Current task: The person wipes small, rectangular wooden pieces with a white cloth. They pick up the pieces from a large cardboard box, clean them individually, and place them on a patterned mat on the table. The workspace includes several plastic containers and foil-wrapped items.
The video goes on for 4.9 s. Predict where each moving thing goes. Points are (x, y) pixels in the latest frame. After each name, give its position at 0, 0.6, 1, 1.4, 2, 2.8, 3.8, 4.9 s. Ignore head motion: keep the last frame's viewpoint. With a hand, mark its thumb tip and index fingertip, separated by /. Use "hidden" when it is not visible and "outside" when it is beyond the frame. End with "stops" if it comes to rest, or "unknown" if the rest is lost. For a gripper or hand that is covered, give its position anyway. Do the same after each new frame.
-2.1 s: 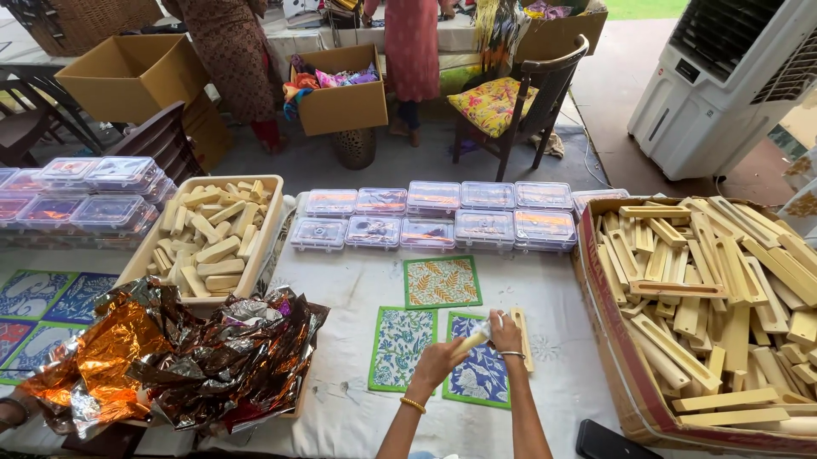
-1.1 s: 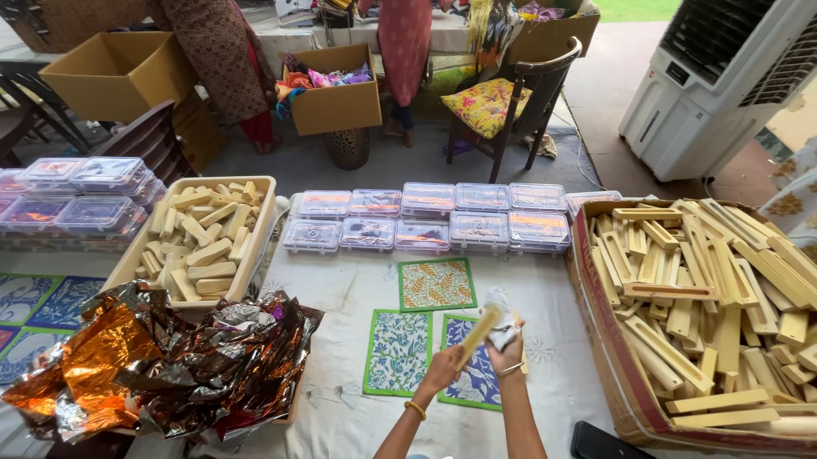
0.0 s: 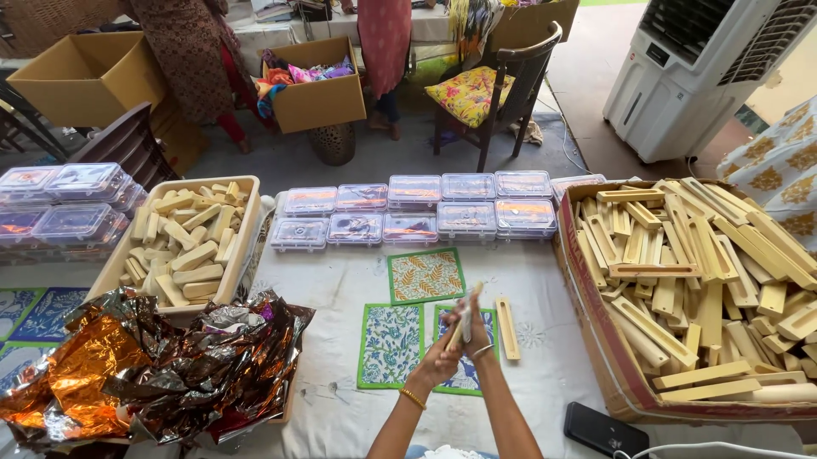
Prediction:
grooved rectangular wooden piece: (463, 320) (471, 346) (482, 329) (483, 324) (479, 318) (497, 332) (475, 336) (469, 314)
white cloth: (465, 321) (496, 324) (477, 331) (469, 338) (481, 309) (488, 332) (486, 312) (463, 325)
left hand: (453, 327)/(452, 351) (459, 345)/(454, 366) (469, 333)/(469, 355) (461, 345)/(459, 349) (466, 326)/(475, 338) (485, 360)/(477, 351) (459, 347)/(481, 360) (460, 333)/(458, 349)
right hand: (478, 296)/(461, 304) (513, 297)/(501, 300) (483, 302)/(478, 308) (470, 313)/(475, 320) (486, 290)/(480, 299) (500, 302)/(494, 309) (488, 294)/(480, 303) (455, 304)/(458, 307)

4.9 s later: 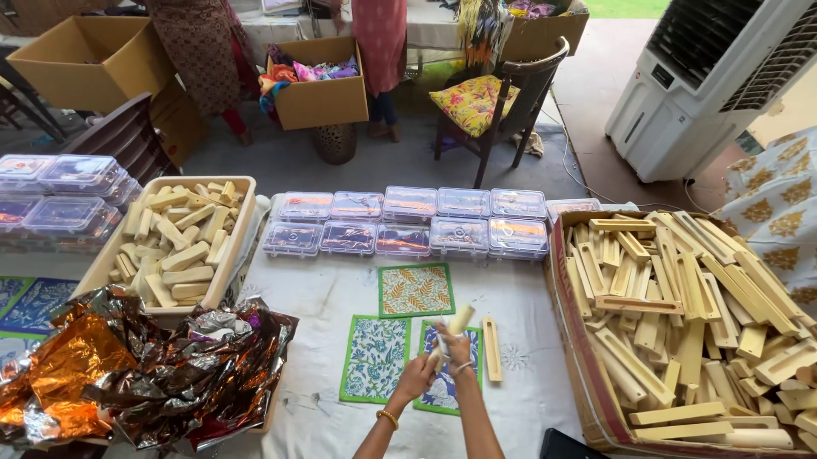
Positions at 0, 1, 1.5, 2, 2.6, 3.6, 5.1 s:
grooved rectangular wooden piece: (448, 335) (455, 354) (454, 353) (450, 346) (446, 366) (446, 365) (435, 348)
white cloth: (442, 346) (471, 342) (451, 350) (455, 348) (468, 347) (469, 351) (459, 345)
left hand: (437, 354)/(434, 370) (451, 377)/(437, 360) (426, 376)/(428, 368) (439, 361)/(444, 380) (438, 371)/(433, 392) (435, 372)/(426, 392) (413, 341)/(405, 357)
right hand: (436, 324)/(439, 327) (472, 320)/(472, 326) (453, 335)/(449, 333) (461, 323)/(448, 331) (472, 318)/(471, 329) (461, 327)/(456, 342) (447, 327)/(446, 329)

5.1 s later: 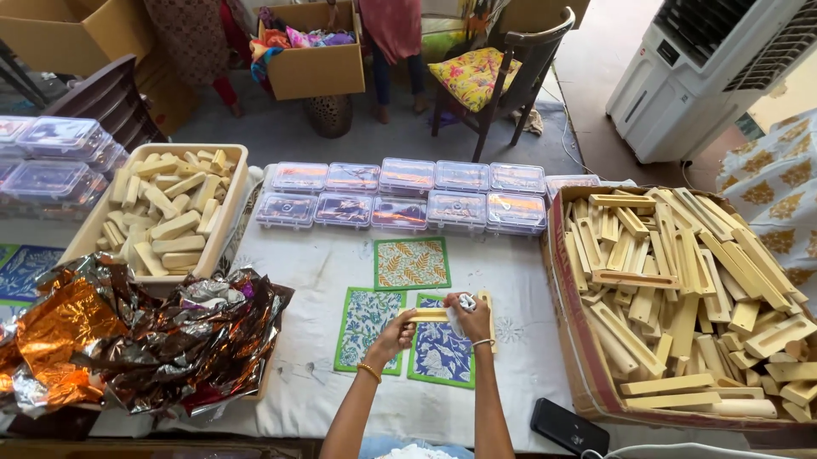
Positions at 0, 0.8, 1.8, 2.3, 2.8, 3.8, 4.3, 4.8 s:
grooved rectangular wooden piece: (437, 315) (413, 289) (439, 321) (436, 317) (435, 337) (436, 334) (436, 322) (438, 301)
white cloth: (461, 312) (454, 307) (453, 295) (432, 313) (444, 310) (450, 309) (446, 290) (427, 310)
left hand: (415, 309)/(406, 324) (418, 300)/(423, 307) (432, 325)/(434, 341) (434, 329)/(434, 348) (429, 348)/(428, 366) (433, 350)/(417, 356) (427, 331)/(427, 348) (434, 321)/(440, 343)
right hand: (449, 294)/(448, 297) (468, 289)/(446, 291) (463, 280)/(453, 285) (436, 300)/(429, 305) (452, 293)/(445, 301) (447, 294)/(445, 305) (467, 288)/(444, 288) (426, 303)/(424, 310)

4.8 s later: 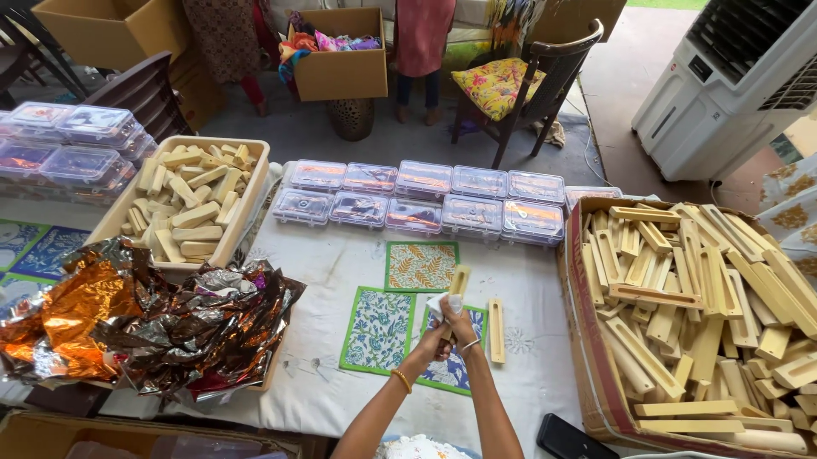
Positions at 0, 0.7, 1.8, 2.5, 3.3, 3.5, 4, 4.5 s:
grooved rectangular wooden piece: (453, 298) (444, 313) (450, 329) (448, 343) (444, 329) (449, 298) (451, 314) (444, 333)
white cloth: (442, 306) (434, 312) (472, 302) (476, 312) (464, 306) (438, 301) (451, 307) (455, 310)
left hand: (448, 318)/(453, 340) (435, 325)/(438, 348) (440, 344)/(438, 354) (426, 352)/(435, 370) (424, 332)/(434, 352) (429, 317)/(440, 333) (432, 327)/(441, 342) (426, 339)/(438, 356)
right hand: (442, 299)/(439, 307) (438, 298)/(432, 307) (464, 295)/(463, 301) (481, 297)/(467, 306) (473, 289)/(456, 295) (441, 292)/(432, 304) (452, 293)/(439, 299) (466, 292)/(454, 297)

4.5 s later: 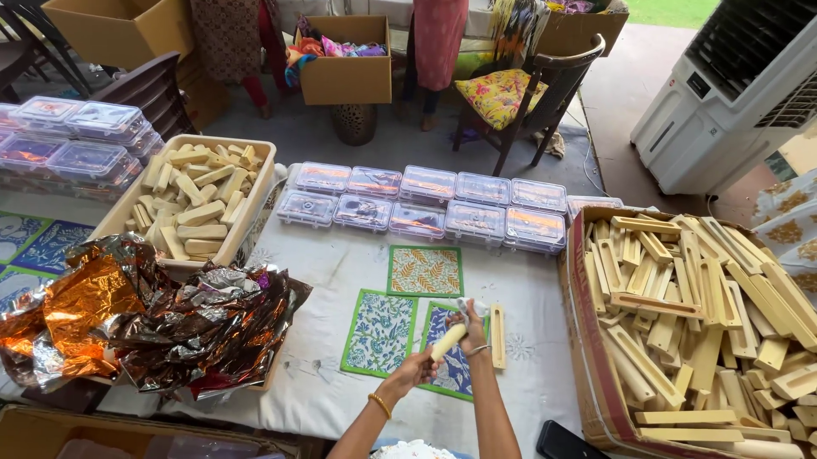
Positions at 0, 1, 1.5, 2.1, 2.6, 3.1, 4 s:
grooved rectangular wooden piece: (449, 339) (452, 308) (453, 313) (457, 311) (449, 344) (445, 354) (441, 358)
white cloth: (461, 316) (443, 306) (462, 294) (461, 297) (482, 320) (477, 345) (475, 367)
left hand: (431, 344)/(443, 362) (429, 325)/(440, 341) (438, 335)/(433, 329) (434, 334)/(430, 318) (428, 354)/(432, 356) (426, 370)/(421, 345) (423, 371)/(423, 350)
right hand: (472, 298)/(460, 303) (449, 293)/(436, 301) (462, 288)/(456, 290) (461, 292)/(453, 293) (469, 314)/(475, 318) (483, 346)/(481, 337) (445, 356)/(445, 354)

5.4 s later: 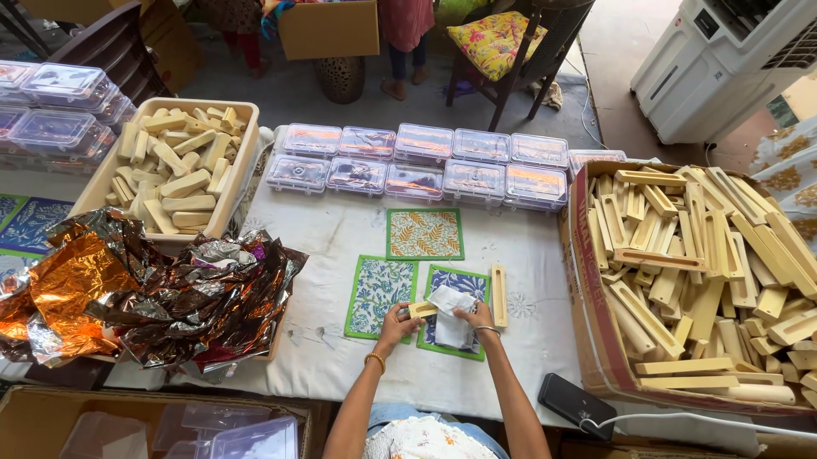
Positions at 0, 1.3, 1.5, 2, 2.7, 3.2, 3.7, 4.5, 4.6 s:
white cloth: (452, 315) (443, 307) (440, 310) (446, 313) (441, 317) (441, 317) (459, 298) (442, 319) (442, 320)
right hand: (451, 310)/(457, 301) (427, 302)/(436, 278) (428, 298)/(438, 281) (453, 293)/(448, 289) (436, 335)/(444, 311) (446, 306)/(448, 284) (460, 306)/(459, 290) (458, 313)/(447, 309) (460, 300)/(445, 310)

